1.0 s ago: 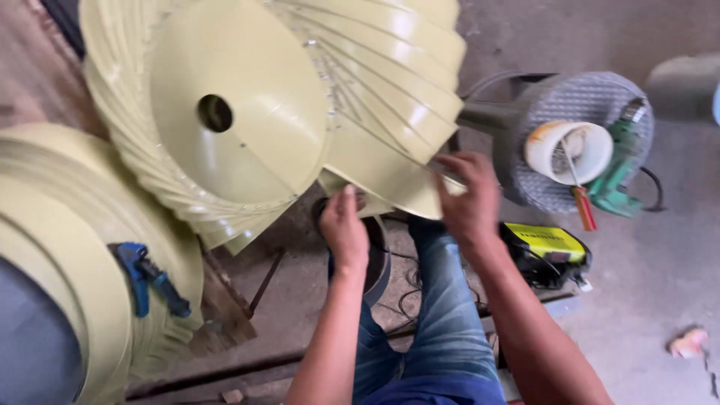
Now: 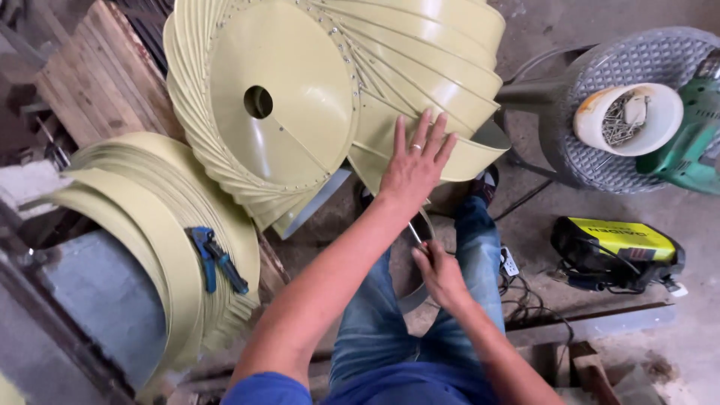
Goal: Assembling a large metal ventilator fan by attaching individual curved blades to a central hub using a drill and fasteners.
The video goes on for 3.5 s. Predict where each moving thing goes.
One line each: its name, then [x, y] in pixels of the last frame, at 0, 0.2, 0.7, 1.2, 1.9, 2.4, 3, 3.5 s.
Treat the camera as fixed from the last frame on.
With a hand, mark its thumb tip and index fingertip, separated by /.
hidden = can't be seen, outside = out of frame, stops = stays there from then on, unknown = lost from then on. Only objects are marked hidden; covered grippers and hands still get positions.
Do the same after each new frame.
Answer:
curved pale yellow fan blade: [433, 152] [438, 153] [453, 164] [442, 163] [452, 180] [450, 185] [444, 172] [454, 167]
left hand: [431, 163]/[451, 133] [438, 155]/[459, 128] [423, 177]/[454, 131] [427, 170]/[456, 128] [416, 186]/[454, 137] [423, 185]/[452, 132] [420, 194]/[448, 136] [423, 196]/[459, 127]
right hand: [417, 253]/[423, 249] [388, 217]/[392, 210] [382, 236]/[387, 236] [375, 207]/[379, 203] [381, 206]/[379, 204] [384, 202]/[383, 194] [387, 208]/[385, 204] [395, 223]/[401, 219]

